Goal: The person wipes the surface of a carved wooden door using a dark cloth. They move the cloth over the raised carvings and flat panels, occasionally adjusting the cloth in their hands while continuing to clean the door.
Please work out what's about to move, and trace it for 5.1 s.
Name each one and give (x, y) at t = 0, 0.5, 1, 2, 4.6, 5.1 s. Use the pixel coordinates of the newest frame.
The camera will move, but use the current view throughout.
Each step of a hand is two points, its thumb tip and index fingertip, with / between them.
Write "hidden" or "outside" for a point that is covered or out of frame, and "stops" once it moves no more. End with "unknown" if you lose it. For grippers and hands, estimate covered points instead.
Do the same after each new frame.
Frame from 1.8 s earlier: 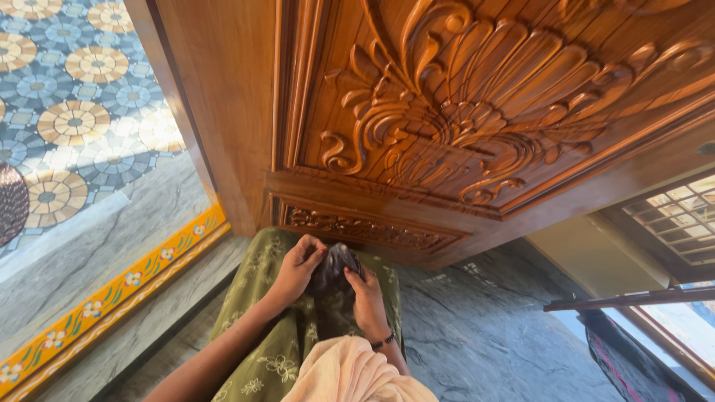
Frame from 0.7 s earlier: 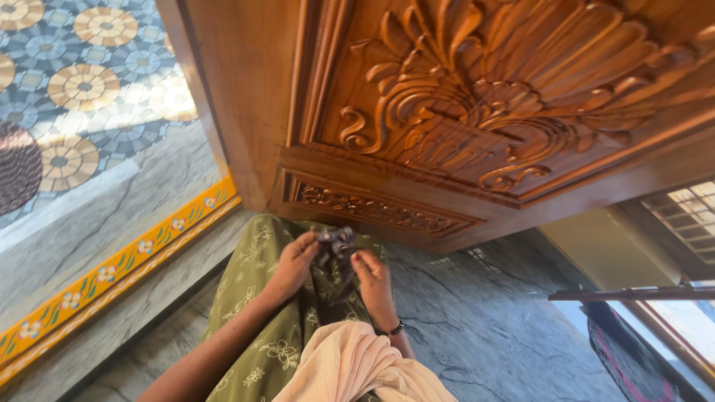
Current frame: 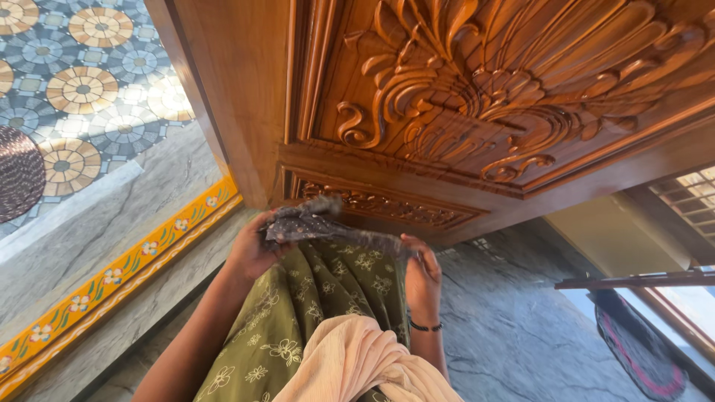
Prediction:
dark grey patterned cloth: (318, 227) (330, 245) (334, 249) (344, 246) outside outside
left hand: (270, 211)/(286, 211) (307, 217)/(333, 217) (306, 200)/(353, 204) (321, 246)/(339, 243) unknown
right hand: (413, 253)/(407, 245) (355, 296)/(348, 294) (342, 313)/(335, 311) (381, 258)/(376, 248) unknown

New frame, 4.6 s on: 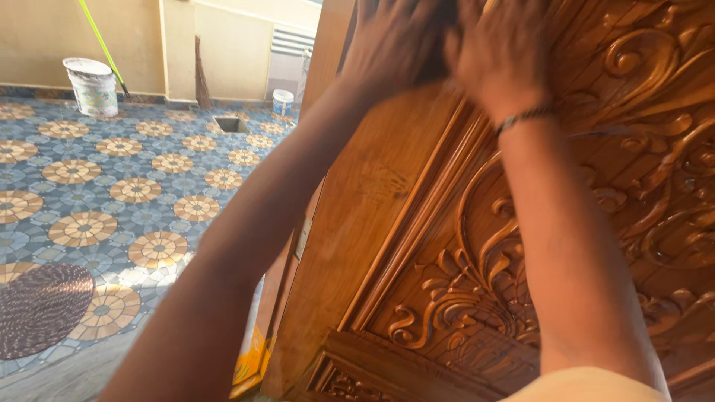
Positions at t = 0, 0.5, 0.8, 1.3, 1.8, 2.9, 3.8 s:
dark grey patterned cloth: (436, 39) (422, 49) (510, 31) (462, 110) (620, 83) hidden (502, 150)
left hand: (433, 33)/outside (432, 113)/(442, 57) unknown
right hand: (448, 27)/outside (436, 100)/(452, 58) (534, 9)/outside (487, 156)/(496, 131) (562, 164)/(600, 99) (702, 179)/outside (648, 170)/(704, 137)

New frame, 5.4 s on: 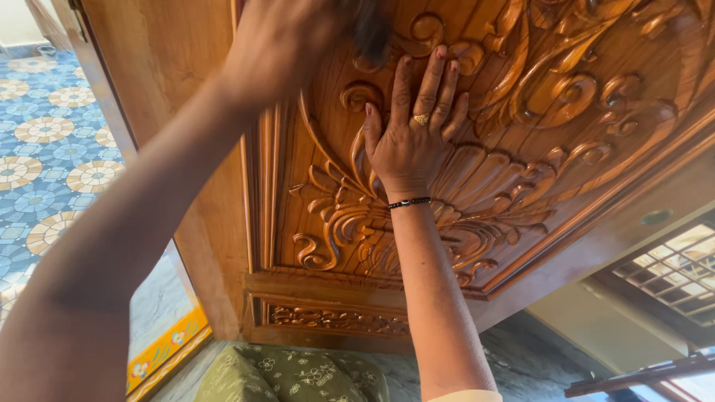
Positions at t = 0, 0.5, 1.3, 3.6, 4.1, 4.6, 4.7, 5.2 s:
dark grey patterned cloth: (371, 31) (193, 64) (233, 204) hidden (147, 118) (202, 286) (213, 291) (290, 204)
left hand: (311, 66)/(333, 48) (204, 104)/(205, 71) (260, 216)/(261, 190) unknown

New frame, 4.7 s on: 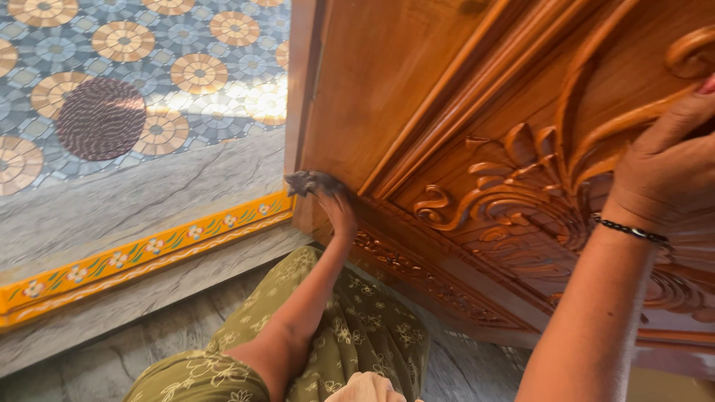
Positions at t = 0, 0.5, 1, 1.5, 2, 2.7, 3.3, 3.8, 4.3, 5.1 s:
dark grey patterned cloth: (313, 184) (451, 146) outside outside outside outside outside outside (565, 210) outside
left hand: (339, 186)/(320, 175) (466, 187)/(481, 163) outside outside outside outside outside outside outside outside
right hand: (702, 110)/(692, 105) outside outside outside (709, 80)/outside outside outside outside (540, 214)/(550, 211) outside

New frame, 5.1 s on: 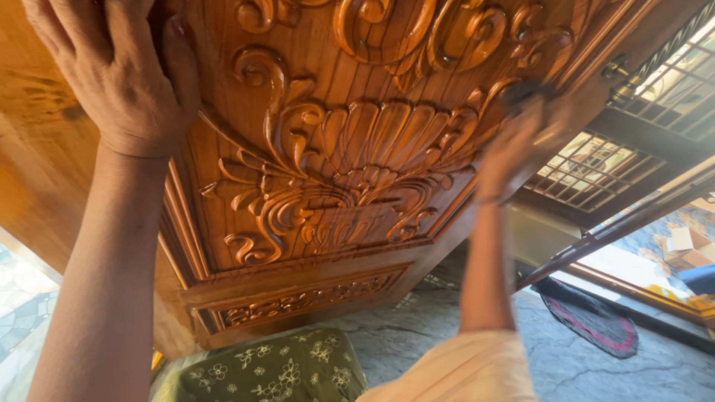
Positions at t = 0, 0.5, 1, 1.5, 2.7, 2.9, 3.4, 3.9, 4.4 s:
dark grey patterned cloth: (523, 96) (573, 123) (713, 16) (691, 33) (455, 226) (451, 197) (407, 240) (239, 246) (374, 253)
left hand: (157, 42)/outside (146, 50)/(142, 3) (140, 44)/(141, 9) (143, 46)/(147, 11) (142, 48)/(144, 31) (146, 49)/(145, 21) (151, 40)/outside (144, 26)/outside (154, 32)/outside
right hand: (525, 121)/(543, 101) (577, 122)/(585, 118) (687, 56)/(695, 37) (710, 41)/(709, 21) (448, 225)/(465, 219) (442, 209)/(460, 196) (408, 245)/(418, 236) (243, 260)/(235, 251) (365, 256)/(371, 251)

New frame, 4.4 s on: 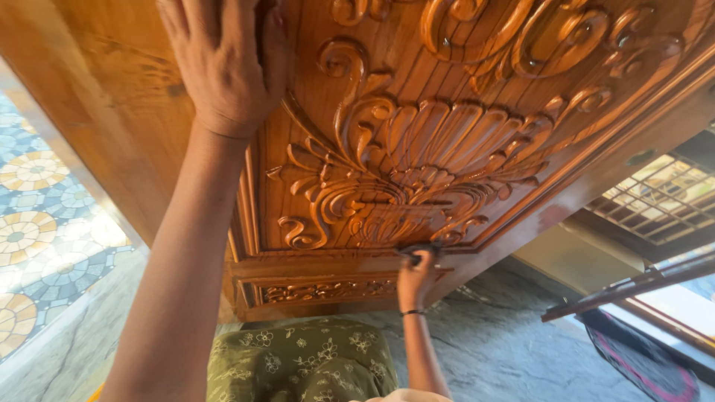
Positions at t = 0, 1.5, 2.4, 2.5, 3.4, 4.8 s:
dark grey patterned cloth: (418, 255) (299, 184) (220, 170) (232, 133) (122, 15) (506, 73)
left hand: (264, 25)/outside (303, 204)/(297, 187) (236, 183)/(229, 166) (237, 164)/(232, 140) (135, 37)/outside (452, 129)/(485, 107)
right hand: (408, 256)/(415, 252) (380, 168)/(389, 143) (376, 170)/(383, 143) (377, 170)/(384, 144) (373, 169)/(380, 143) (373, 174)/(380, 153)

